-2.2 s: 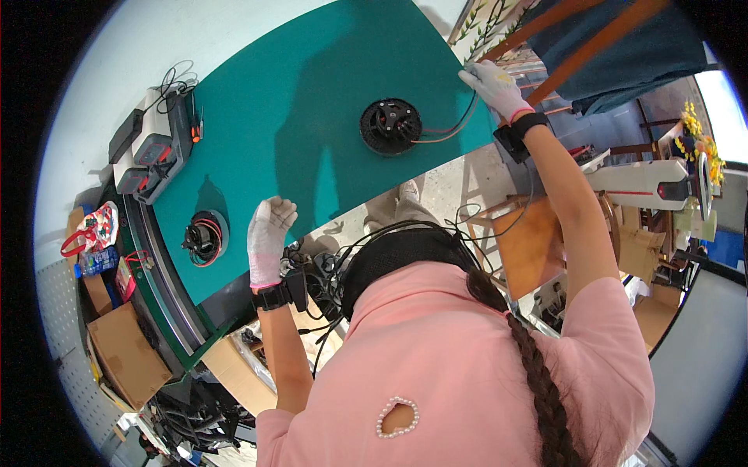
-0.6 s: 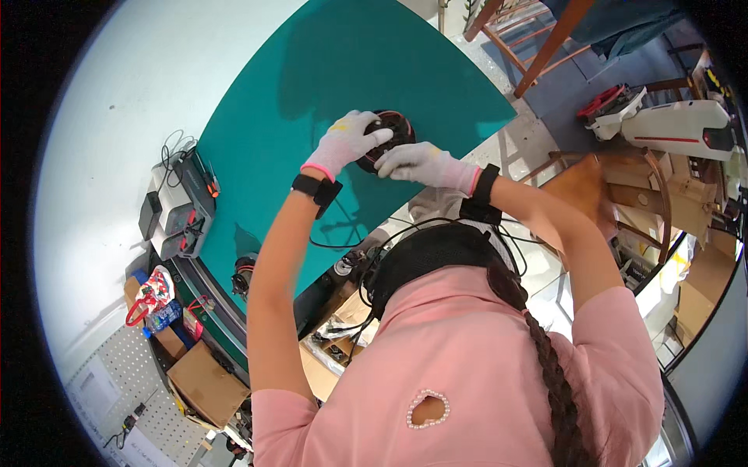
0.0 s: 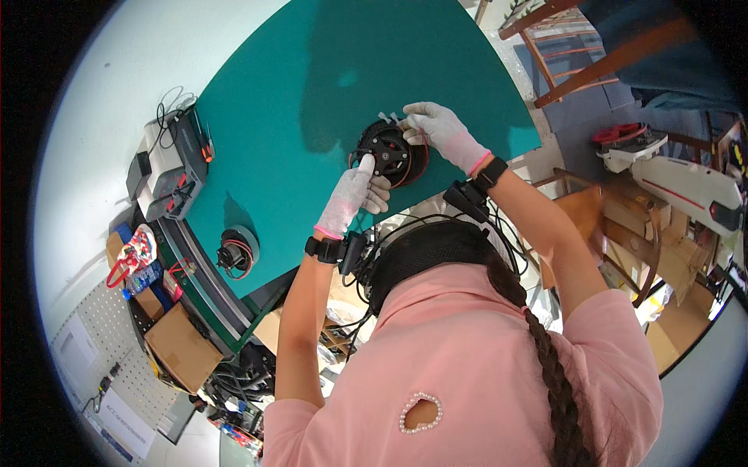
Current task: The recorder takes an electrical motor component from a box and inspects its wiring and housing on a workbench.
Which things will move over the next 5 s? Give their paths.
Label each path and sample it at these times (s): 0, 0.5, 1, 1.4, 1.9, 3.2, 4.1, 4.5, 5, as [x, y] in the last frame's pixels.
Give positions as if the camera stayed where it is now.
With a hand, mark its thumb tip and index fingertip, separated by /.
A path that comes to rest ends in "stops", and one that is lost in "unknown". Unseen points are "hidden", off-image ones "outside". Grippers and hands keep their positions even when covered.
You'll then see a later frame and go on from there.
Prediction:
black and silver electric motor with wires: [390, 153] [395, 160] [390, 159] [391, 157] [391, 157] [393, 162] [351, 159] [226, 120] [218, 92]
left hand: [369, 154]/[382, 188] [407, 123]/[399, 101] [391, 112]/[394, 113] [383, 121]/[385, 119] [379, 130]/[380, 126] [380, 132]/[379, 121] [344, 179]/[342, 136] [219, 128]/[211, 104] [209, 96]/[204, 78]
right hand: [411, 119]/[406, 112] [409, 116]/[401, 111] [405, 135]/[406, 119] [414, 128]/[407, 123] [407, 129]/[406, 129] [394, 133]/[403, 114] [445, 112]/[447, 94] [449, 120]/[452, 87] [460, 122]/[465, 87]

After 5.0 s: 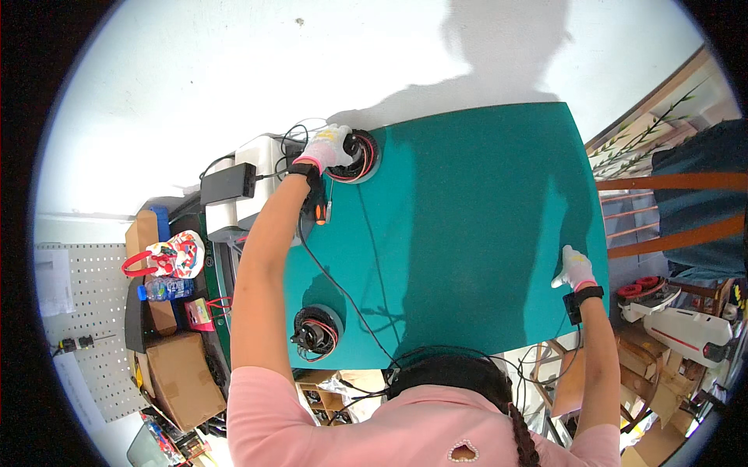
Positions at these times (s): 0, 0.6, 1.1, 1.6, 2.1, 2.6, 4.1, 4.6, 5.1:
black and silver electric motor with wires: [317, 332] [317, 332] [321, 331] [381, 339] [517, 321] [518, 320] [522, 319] [512, 319] [504, 317]
left hand: [350, 157]/[349, 132] [341, 175]/[334, 144] [323, 344]/[307, 316] [372, 347]/[368, 322] [509, 329]/[519, 304] [508, 321]/[502, 295] [520, 336]/[541, 308] [522, 331]/[517, 303] [512, 302]/[484, 297]
right hand: [556, 287]/[568, 258] [559, 285]/[570, 257] [563, 280]/[573, 254] [551, 274]/[560, 251] [567, 290]/[568, 281] [530, 296]/[526, 293] [562, 317]/[553, 315] [576, 324]/[565, 324] [592, 290]/[589, 285]

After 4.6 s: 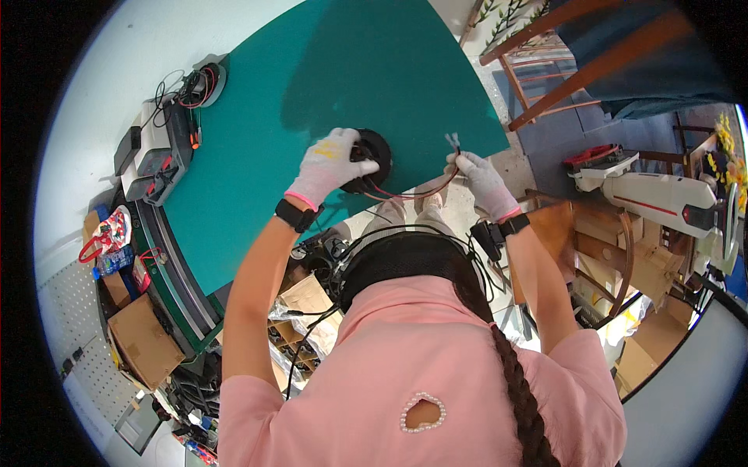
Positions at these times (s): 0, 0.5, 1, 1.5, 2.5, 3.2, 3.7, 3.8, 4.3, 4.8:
black and silver electric motor with wires: [363, 161] [357, 164] [362, 164] [360, 163] [362, 166] [379, 165] [395, 170] [392, 171] [389, 168] [403, 180]
left hand: [373, 168]/[359, 141] [350, 139]/[330, 149] [348, 138]/[330, 144] [349, 141]/[333, 145] [383, 134]/[372, 136] [417, 96]/[416, 95] [440, 73]/[431, 67] [438, 72]/[429, 67] [448, 115]/[440, 104] [441, 71]/[444, 67]
right hand: [461, 158]/[449, 161] [473, 117]/[468, 113] [396, 120]/[393, 124] [398, 124]/[393, 130] [408, 113]/[412, 98] [450, 66]/[441, 59] [447, 73]/[441, 61] [457, 72]/[448, 67] [472, 72]/[454, 59] [454, 89]/[442, 76]

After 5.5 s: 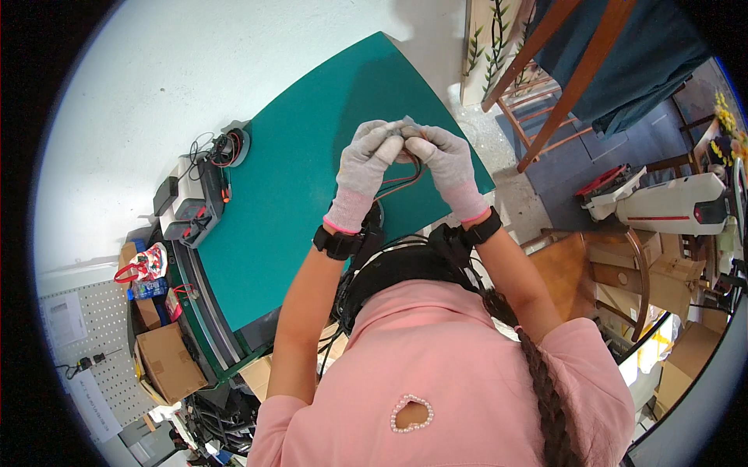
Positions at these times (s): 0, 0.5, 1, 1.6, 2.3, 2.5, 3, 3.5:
left hand: [402, 143]/[407, 130] [378, 136]/[384, 126] [396, 144]/[400, 130] [410, 158]/[414, 134] [408, 162]/[411, 139] [411, 161]/[413, 137] stops
right hand: [413, 141]/[406, 132] [418, 140]/[410, 129] [411, 143]/[404, 134] [417, 156]/[411, 145] [410, 159]/[406, 150] [412, 156]/[409, 148] [417, 157]/[414, 146] [413, 161]/[409, 152]

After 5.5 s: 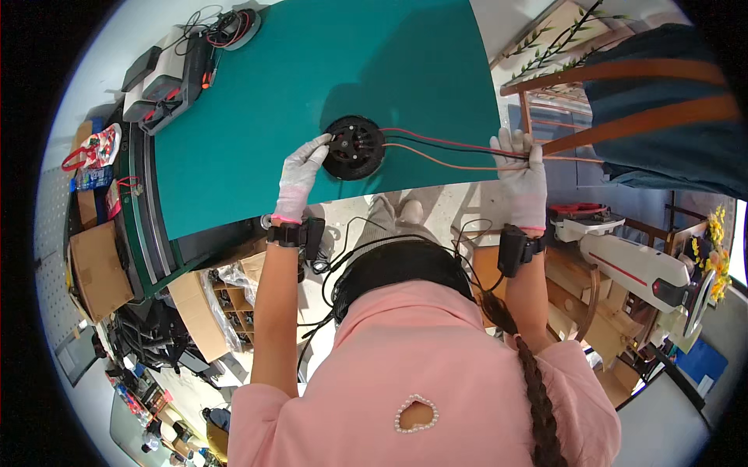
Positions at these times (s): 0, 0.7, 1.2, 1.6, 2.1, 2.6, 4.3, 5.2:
black and silver electric motor with wires: [353, 147] [359, 150] [359, 151] [360, 151] [357, 146] [354, 142] [354, 144] [418, 155]
left hand: [325, 149]/[328, 138] [327, 151]/[332, 150] [328, 152]/[332, 150] [329, 154]/[332, 150] [324, 152]/[326, 145] [297, 190]/[298, 181] [206, 194]/[213, 186] [362, 229]/[359, 191]
right hand: [538, 146]/[527, 139] [553, 129]/[541, 118] [555, 127]/[543, 114] [551, 124]/[539, 113] [542, 128]/[532, 121] [532, 141]/[518, 136] [371, 156]/[343, 141] [424, 114]/[367, 88]

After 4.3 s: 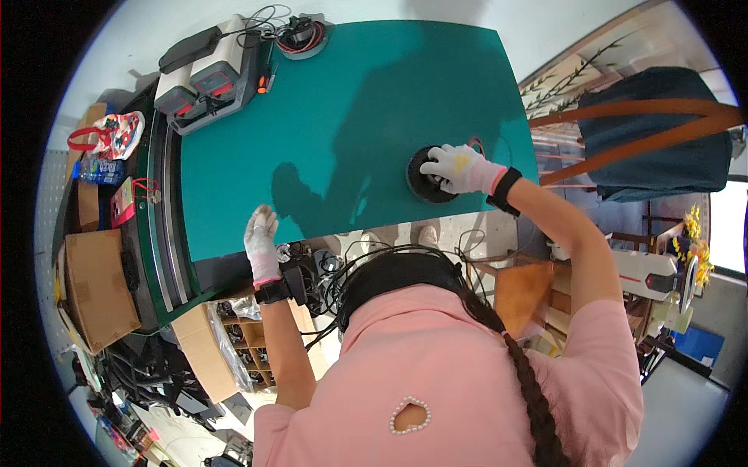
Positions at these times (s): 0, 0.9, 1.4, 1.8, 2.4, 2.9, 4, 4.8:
black and silver electric motor with wires: [435, 174] [575, 180] [526, 113] [543, 149] [527, 128] [565, 149] [572, 128] [587, 141]
left hand: [259, 214]/[262, 207] [574, 217]/[543, 200] [535, 153]/[489, 100] [573, 154]/[519, 71] [525, 136]/[509, 101] [559, 203]/[556, 163] [582, 153]/[559, 116] [567, 197]/[570, 139]
right hand: [448, 185]/[425, 170] [569, 157]/[538, 134] [534, 113]/[513, 106] [560, 132]/[554, 105] [548, 132]/[533, 115] [585, 135]/[573, 109] [590, 123]/[586, 98] [603, 144]/[610, 114]

